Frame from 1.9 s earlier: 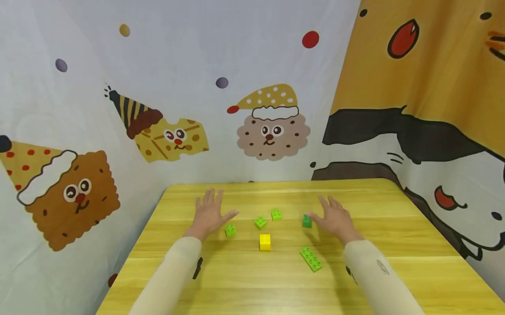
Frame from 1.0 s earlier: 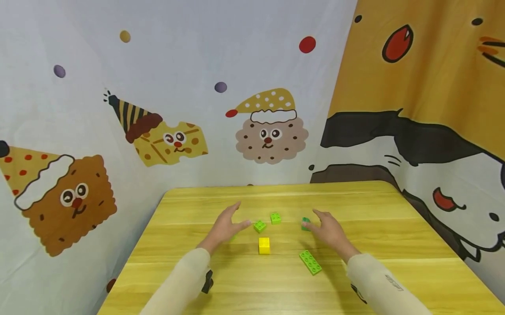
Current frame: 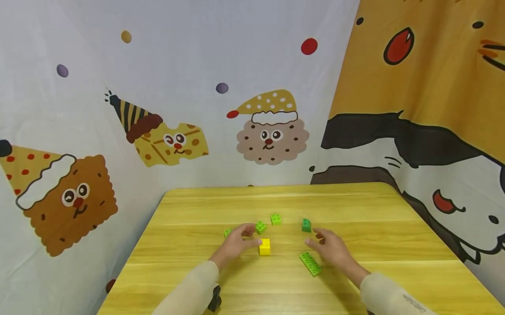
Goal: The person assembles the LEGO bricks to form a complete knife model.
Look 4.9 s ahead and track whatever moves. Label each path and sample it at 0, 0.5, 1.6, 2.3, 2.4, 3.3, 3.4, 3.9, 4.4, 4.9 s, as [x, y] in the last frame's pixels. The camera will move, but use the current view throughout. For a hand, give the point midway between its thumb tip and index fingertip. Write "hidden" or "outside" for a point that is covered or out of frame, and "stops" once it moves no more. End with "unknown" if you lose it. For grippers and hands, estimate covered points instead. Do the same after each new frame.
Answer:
long lime green plate: [310, 263] [310, 263] [310, 260] [303, 248] [300, 245] [275, 236] [273, 236] [271, 240] stops
left hand: [259, 233] [262, 241] [266, 248] [271, 248] [272, 248] [273, 249] [273, 249] [273, 249] [272, 247] [270, 242]
right hand: [312, 237] [311, 250] [312, 266] [306, 251] [302, 247] [276, 238] [276, 239] [272, 242] stops

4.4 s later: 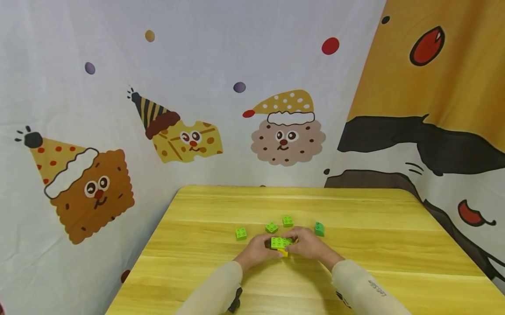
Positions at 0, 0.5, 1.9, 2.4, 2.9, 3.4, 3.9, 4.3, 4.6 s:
lime green square brick: [241, 234] [241, 234] [241, 234] [241, 234] [241, 234] [241, 234] [241, 233] [250, 226] [266, 225]
left hand: [284, 249] [282, 244] [282, 246] [280, 245] [255, 226] [241, 233] [241, 235] [251, 228] [265, 228]

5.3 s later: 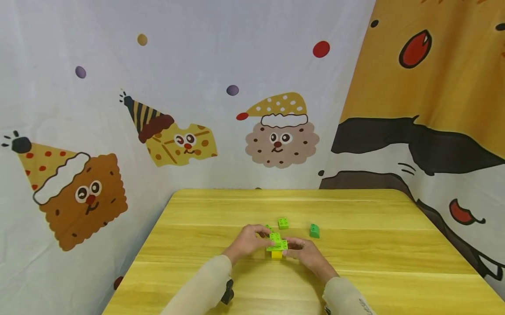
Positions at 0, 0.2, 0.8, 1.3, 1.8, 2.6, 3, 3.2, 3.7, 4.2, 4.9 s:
left hand: [276, 240] [277, 242] [279, 243] [279, 244] [271, 232] [266, 229] [268, 232] [267, 233] [263, 227] [265, 221] [273, 232]

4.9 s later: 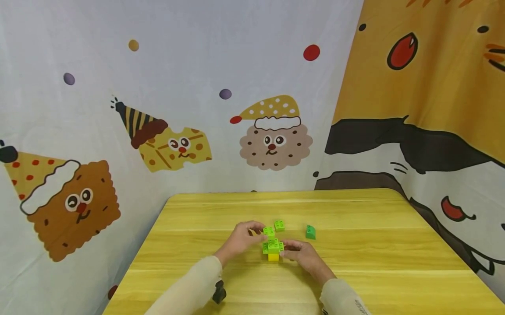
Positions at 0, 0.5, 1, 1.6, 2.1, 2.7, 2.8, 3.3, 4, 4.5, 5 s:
lime green square brick: [269, 232] [272, 238] [273, 239] stops
lime green square brick: [279, 226] [279, 226] [279, 226] [279, 226] [279, 226] [279, 226] [279, 226] [279, 226] [279, 225] [276, 223] [264, 213]
left hand: [269, 234] [272, 241] [274, 241] [275, 242] [275, 242] [264, 225] [263, 224] [270, 223] [280, 226] [277, 225] [265, 216]

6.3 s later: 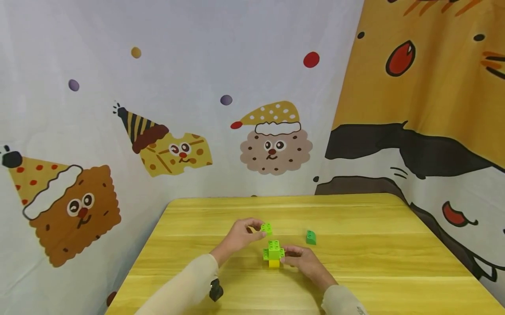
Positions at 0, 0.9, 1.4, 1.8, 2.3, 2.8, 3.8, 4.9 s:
lime green square brick: [267, 229] [274, 241] stops
left hand: [268, 231] [275, 243] [275, 242] [276, 243] [277, 244] [277, 244] [268, 257] [268, 257]
right hand: [282, 255] [283, 255] [282, 256] [282, 256] [283, 256] [283, 255] [282, 256] [315, 235]

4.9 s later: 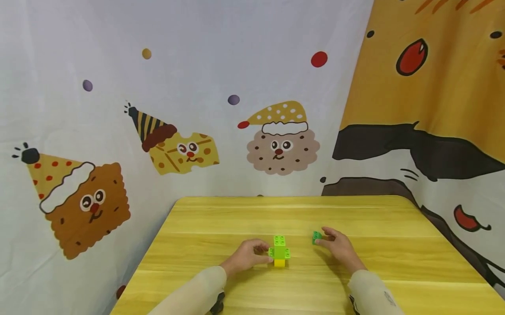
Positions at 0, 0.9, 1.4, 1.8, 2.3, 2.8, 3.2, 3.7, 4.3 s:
dark green sloped brick: [316, 237] [314, 236] [298, 226] [286, 225] [279, 232] [278, 235] stops
right hand: [321, 236] [316, 236] [300, 226] [288, 227] [280, 234] [277, 238] stops

